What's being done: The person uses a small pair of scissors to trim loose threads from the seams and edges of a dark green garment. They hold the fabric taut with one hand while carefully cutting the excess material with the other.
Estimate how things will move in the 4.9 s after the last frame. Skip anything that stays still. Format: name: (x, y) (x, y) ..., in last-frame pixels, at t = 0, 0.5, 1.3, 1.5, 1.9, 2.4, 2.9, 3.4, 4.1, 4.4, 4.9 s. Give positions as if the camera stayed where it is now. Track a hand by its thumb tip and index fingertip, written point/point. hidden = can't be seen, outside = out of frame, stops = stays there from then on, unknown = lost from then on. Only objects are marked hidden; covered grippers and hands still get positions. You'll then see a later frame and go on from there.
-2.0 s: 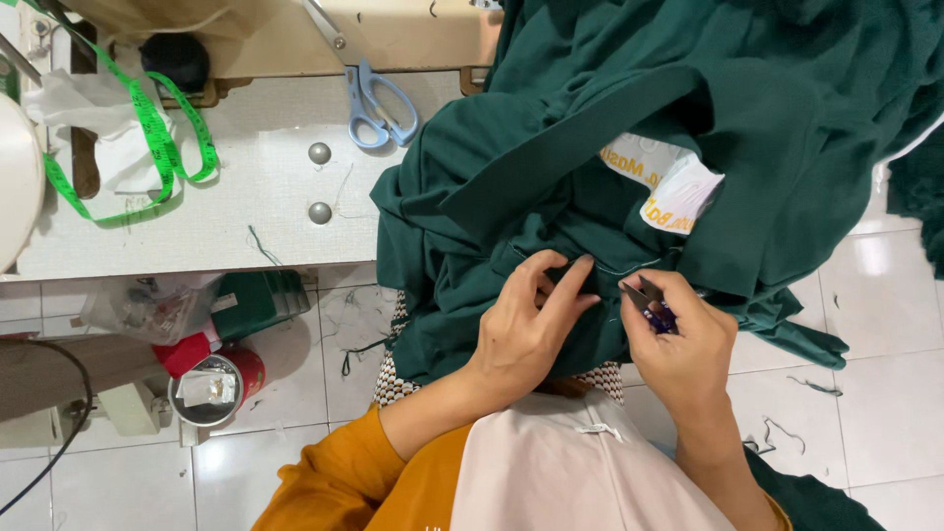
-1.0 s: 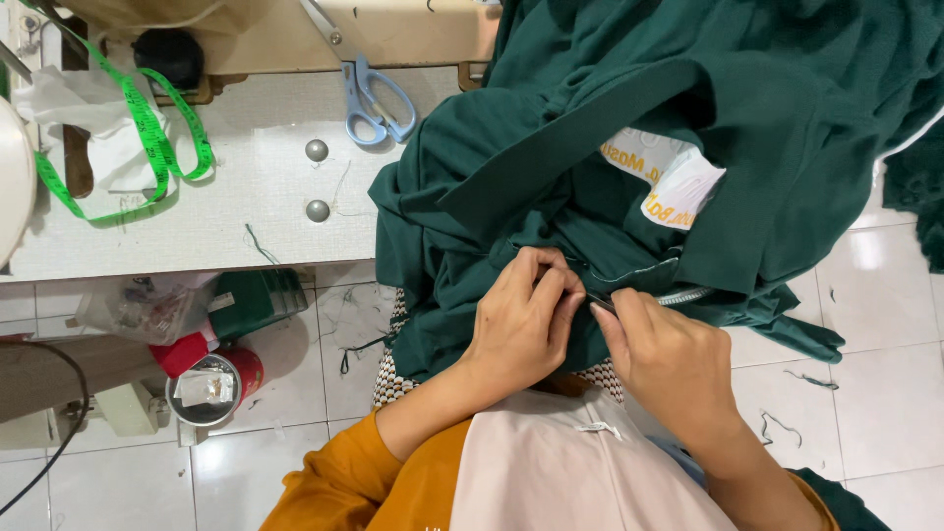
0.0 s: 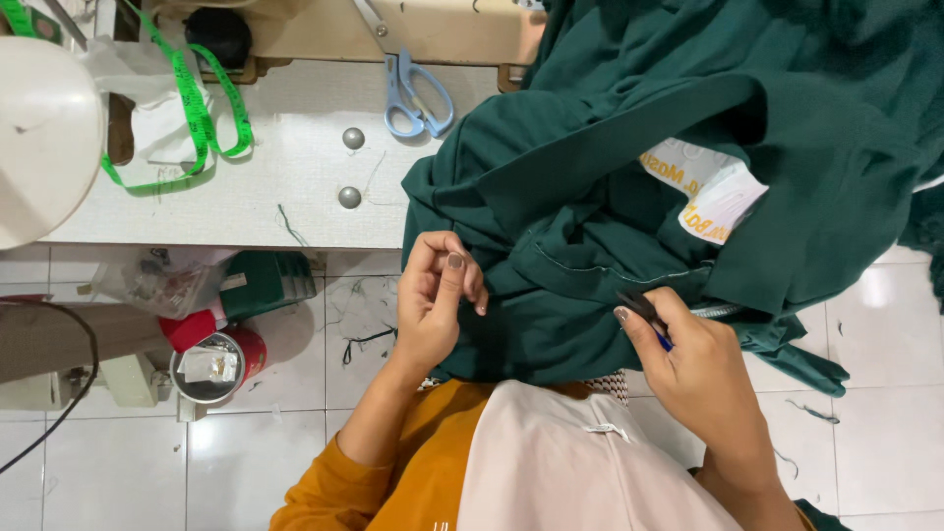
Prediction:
small thread snips with blue handle: (647, 316) (557, 276) (537, 288) (539, 281) (540, 278) (603, 273) (595, 290) (530, 287) (549, 288) (552, 289) (566, 280)
dark green polo shirt: (646, 236) (642, 228) (638, 229) (637, 229) (637, 231) (629, 229) stops
left hand: (457, 257)/(465, 260) (511, 271)/(511, 264) (508, 274)/(511, 275) (509, 276)/(513, 279) (506, 282)/(511, 286) (366, 339)/(361, 329) (502, 249)/(510, 245) (482, 273)/(487, 271) (498, 250)/(502, 247) (491, 254)/(495, 244) (488, 251)/(495, 249)
right hand: (626, 321)/(638, 323) (542, 288)/(555, 290) (526, 296)/(556, 293) (529, 290)/(557, 290) (537, 283)/(558, 295) (583, 266)/(580, 293) (565, 281)/(574, 287) (517, 289)/(529, 289) (532, 287)/(545, 294) (532, 291)/(545, 296) (537, 274)/(540, 274)

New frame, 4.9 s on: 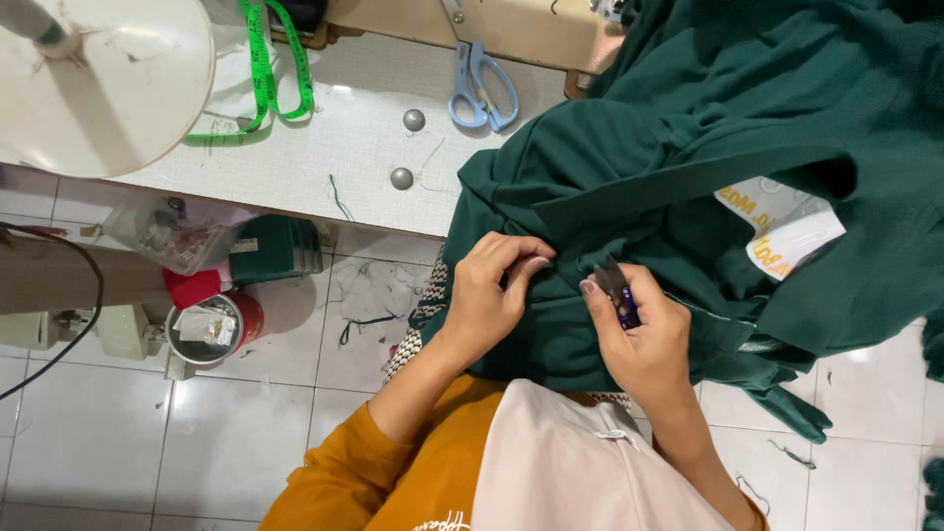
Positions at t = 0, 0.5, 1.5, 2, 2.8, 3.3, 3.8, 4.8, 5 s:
small thread snips with blue handle: (619, 294) (616, 296) (633, 319) (643, 229) (638, 296) (587, 294) (579, 279) (710, 279) (710, 282)
left hand: (543, 253)/(551, 253) (553, 259)/(560, 261) (506, 264)/(517, 273) (574, 269)/(582, 247) (588, 257)/(593, 252) (544, 266)/(549, 274) (554, 283)/(557, 299) (590, 204)/(600, 216) (587, 203)/(594, 209)
right hand: (591, 283)/(593, 284) (591, 287)/(594, 295) (597, 307)/(599, 309) (621, 226)/(624, 262) (604, 265)/(604, 284) (575, 295)/(593, 302) (574, 285)/(592, 300) (664, 271)/(674, 293) (664, 273)/(673, 293)

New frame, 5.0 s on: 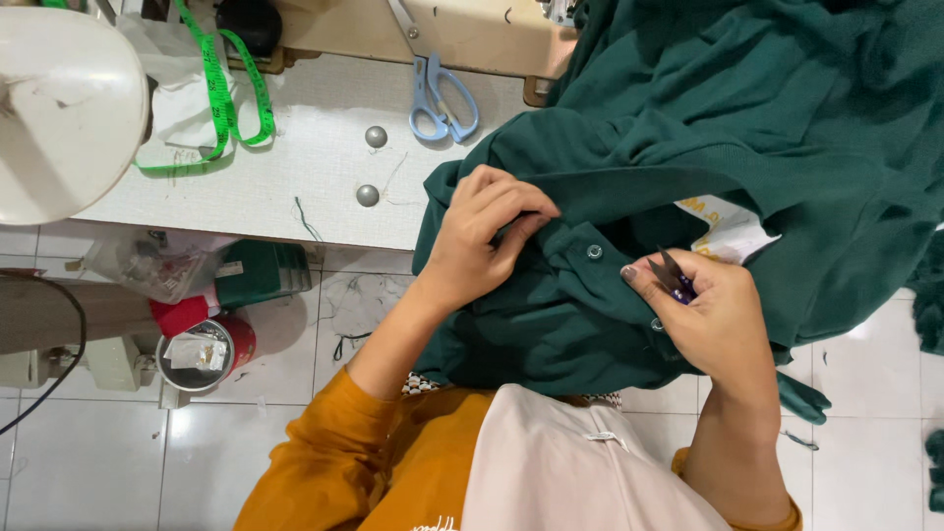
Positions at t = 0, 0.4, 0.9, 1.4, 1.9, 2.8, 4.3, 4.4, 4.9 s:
small thread snips with blue handle: (674, 277) (640, 336) (706, 262) (830, 267) (809, 240) (799, 236) (675, 375) (621, 346) (688, 428)
left hand: (542, 209)/(551, 214) (524, 231)/(528, 241) (532, 314)/(518, 281) (483, 322)/(487, 327) (498, 242)/(503, 236) (449, 307)/(432, 291) (542, 167)/(548, 149) (538, 169)/(547, 151) (523, 176)/(534, 164)
right hand: (629, 271)/(639, 290) (598, 332)/(602, 326) (657, 255)/(671, 255) (779, 231)/(791, 248) (765, 205)/(784, 219) (763, 193)/(782, 206) (623, 343)/(629, 334) (601, 323)/(594, 305) (636, 420)/(659, 430)

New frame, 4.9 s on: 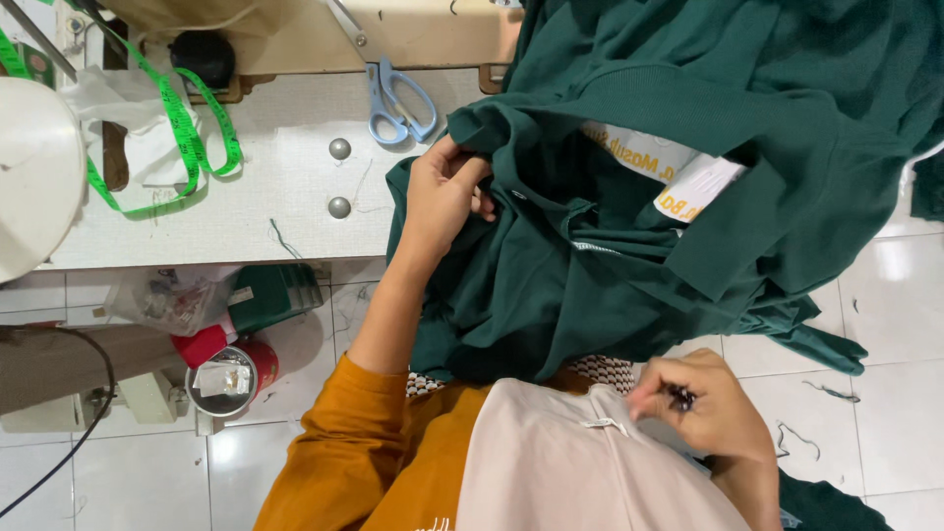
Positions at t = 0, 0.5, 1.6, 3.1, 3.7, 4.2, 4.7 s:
small thread snips with blue handle: (680, 397) (749, 373) (604, 299) (621, 328) (583, 299) (567, 286) (690, 326)
left hand: (483, 168)/(492, 154) (497, 212)/(546, 191) (481, 276)/(478, 243) (539, 268)/(541, 269) (538, 268)/(542, 279) (539, 271)/(542, 281) (429, 320)/(429, 335)
right hand: (627, 395)/(653, 402) (675, 338)/(693, 336) (555, 288)/(577, 268) (567, 317)/(588, 322) (575, 303)/(574, 298) (573, 295)/(569, 293) (647, 303)/(636, 296)

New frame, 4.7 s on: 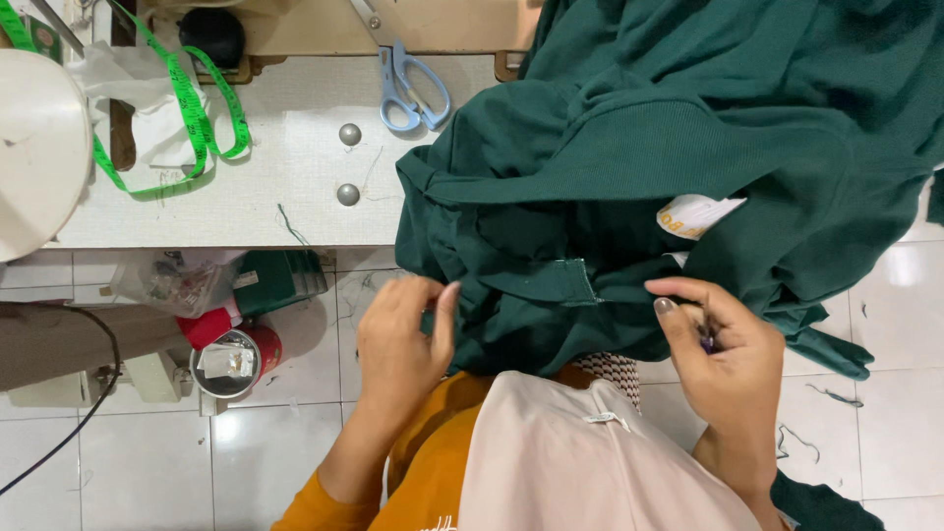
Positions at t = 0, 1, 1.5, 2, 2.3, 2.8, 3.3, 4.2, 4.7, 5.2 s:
small thread snips with blue handle: (705, 329) (645, 316) (557, 296) (584, 298) (710, 314) (804, 337) (807, 358) (915, 249) outside (708, 190)
dark green polo shirt: (634, 229) (634, 227) (634, 229) (634, 228) (632, 227) (646, 236) (651, 239) (688, 376) (715, 185) (713, 174)
left hand: (437, 311)/(436, 327) (530, 270)/(537, 266) (523, 285)/(526, 285) (503, 288)/(515, 306) (397, 329)/(385, 337) (575, 275)/(602, 249) (561, 242)/(581, 232) (357, 442)/(403, 383) (679, 146)/(713, 60) (616, 236)/(658, 213)
right hand: (661, 303)/(651, 295) (599, 298)/(596, 288) (549, 301)/(568, 298) (568, 289)/(580, 303) (646, 294)/(667, 305) (740, 323)/(742, 331) (730, 348)/(744, 347) outside (928, 136)/(933, 113) (646, 172)/(694, 189)

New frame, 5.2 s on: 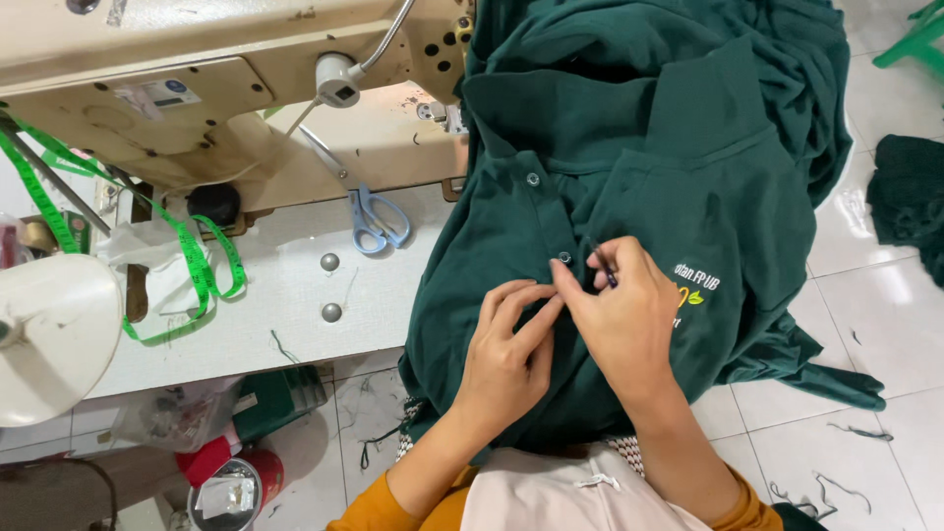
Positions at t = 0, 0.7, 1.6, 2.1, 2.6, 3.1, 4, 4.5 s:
small thread snips with blue handle: (606, 270) (643, 313) (596, 299) (603, 323) (610, 315) (601, 341) (616, 326) (619, 323)
left hand: (542, 318)/(566, 296) (566, 263)/(564, 257) (555, 270)/(560, 268) (558, 279)/(565, 277) (565, 291)/(561, 281) (565, 289)/(559, 282) (555, 279)/(564, 305) (555, 288)/(561, 318)
right hand: (557, 263)/(596, 271) (607, 284)/(620, 309) (579, 274)/(585, 286) (581, 296)/(583, 298) (573, 296)/(575, 297) (568, 305)/(568, 314) (561, 313)/(587, 319) (564, 319)/(592, 317)

